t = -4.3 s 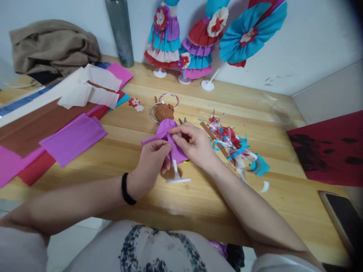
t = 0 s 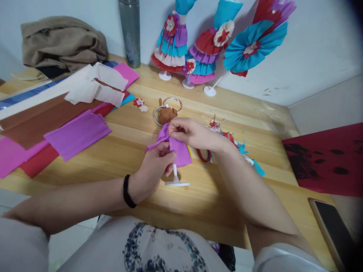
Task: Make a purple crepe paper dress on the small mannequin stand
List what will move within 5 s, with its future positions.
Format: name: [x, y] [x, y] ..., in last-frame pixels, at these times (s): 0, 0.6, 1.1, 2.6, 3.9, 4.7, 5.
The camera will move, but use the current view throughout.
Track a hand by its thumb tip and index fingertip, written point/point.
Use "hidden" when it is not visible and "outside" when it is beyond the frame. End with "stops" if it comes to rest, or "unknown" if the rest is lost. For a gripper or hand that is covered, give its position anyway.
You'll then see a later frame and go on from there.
left hand: [180, 153]/[176, 153] [180, 153]/[176, 152] [182, 150]/[176, 153] [176, 151]/[173, 157] [177, 152]/[175, 156] [178, 150]/[172, 160] [180, 150]/[173, 162]
right hand: [173, 135]/[177, 138] [175, 136]/[174, 140] [176, 136]/[175, 140] [172, 132]/[171, 131] [178, 157]/[174, 151] [183, 164]/[180, 162] [185, 160]/[172, 149]

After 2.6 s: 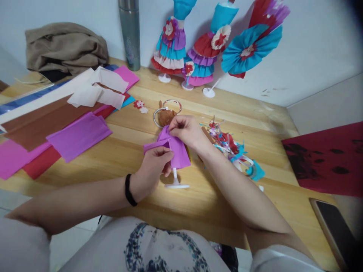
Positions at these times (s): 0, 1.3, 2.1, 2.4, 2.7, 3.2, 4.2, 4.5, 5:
small mannequin stand with purple crepe paper skirt and brown bodice: [170, 141] [170, 142] [171, 141] [171, 141] [171, 141] [170, 142] [163, 139] stops
left hand: [175, 151]/[173, 158] [177, 153]/[175, 157] [178, 150]/[172, 161] [180, 151]/[173, 162] [182, 153]/[174, 162] [178, 157]/[172, 164] [167, 154]/[161, 156] [169, 157]/[160, 156] [164, 152]/[157, 154]
right hand: [172, 133]/[170, 132] [177, 157]/[174, 151] [183, 164]/[179, 162] [185, 160]/[171, 150] [186, 162]/[171, 153] [184, 158]/[181, 156] [164, 180]/[172, 186] [158, 145]/[152, 137] [162, 131]/[157, 135]

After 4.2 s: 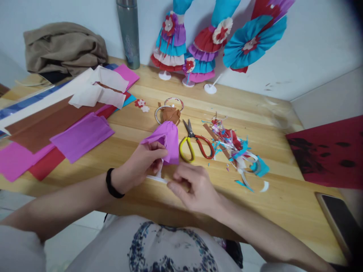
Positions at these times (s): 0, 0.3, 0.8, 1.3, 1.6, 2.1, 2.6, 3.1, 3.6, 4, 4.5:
left hand: [171, 152]/[165, 154] [173, 154]/[164, 154] [168, 150]/[160, 152] [168, 152]/[165, 147] [168, 152]/[166, 144] [169, 151]/[167, 145] [170, 151]/[167, 145] [168, 149]/[164, 146] [170, 149]/[164, 146] [168, 149]/[161, 146] [171, 150]/[161, 149]
right hand: [168, 178]/[177, 184] [162, 143]/[155, 135] [165, 129]/[159, 133] [167, 130]/[161, 134] [173, 133]/[162, 141] [174, 135]/[160, 141] [178, 134]/[164, 138] [176, 138]/[161, 138] [170, 133]/[160, 132] [161, 134]/[156, 139] [159, 138]/[152, 138]

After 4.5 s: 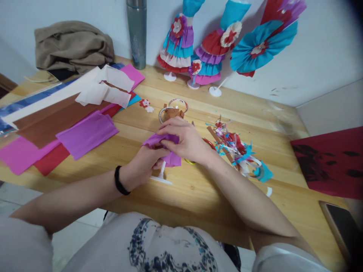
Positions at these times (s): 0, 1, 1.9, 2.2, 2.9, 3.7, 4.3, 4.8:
left hand: [175, 151]/[165, 149] [173, 152]/[165, 150] [173, 152]/[166, 148] [175, 153]/[168, 149] [171, 143]/[168, 147] [171, 146]/[165, 149] [170, 140]/[167, 147] [174, 140]/[171, 141]
right hand: [163, 139]/[156, 139] [166, 138]/[163, 142] [167, 134]/[166, 137] [168, 137]/[164, 141] [167, 131]/[164, 134] [170, 134]/[164, 136] stops

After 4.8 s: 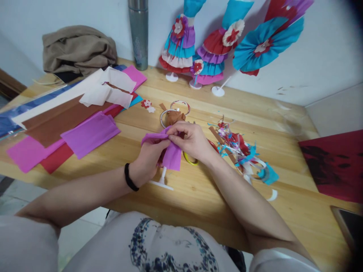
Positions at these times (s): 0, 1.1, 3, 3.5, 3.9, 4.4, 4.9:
small mannequin stand with purple crepe paper skirt and brown bodice: [170, 142] [170, 141] [169, 144] [168, 147] [177, 138] stops
left hand: [175, 140]/[172, 141] [176, 151]/[169, 148] [163, 173]/[165, 173] [160, 202]/[161, 202] [162, 177]/[168, 169] [159, 146]/[165, 146] [165, 148]/[169, 152]
right hand: [170, 136]/[166, 138] [171, 138]/[164, 141] [244, 194]/[234, 201] unknown

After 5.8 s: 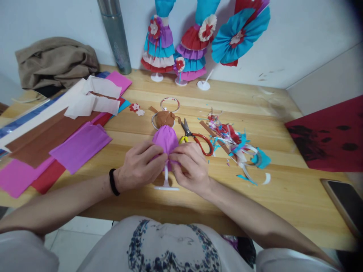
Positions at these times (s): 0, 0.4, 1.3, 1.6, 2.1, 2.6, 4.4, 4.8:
small mannequin stand with purple crepe paper skirt and brown bodice: [166, 141] [165, 141] [164, 141] [165, 141] [164, 141] [164, 142] [164, 134] [166, 128]
left hand: [162, 158]/[167, 162] [164, 159]/[167, 160] [167, 160]/[170, 161] [166, 160]/[170, 160] [167, 160]/[168, 163] [167, 160]/[168, 162] [158, 171]/[155, 181] [158, 163]/[155, 172]
right hand: [174, 159]/[168, 161] [174, 160]/[169, 163] [169, 151]/[163, 145] [169, 151]/[162, 147] [167, 153]/[161, 141] [169, 153]/[161, 143] [170, 153]/[171, 139] [175, 145]/[172, 148]

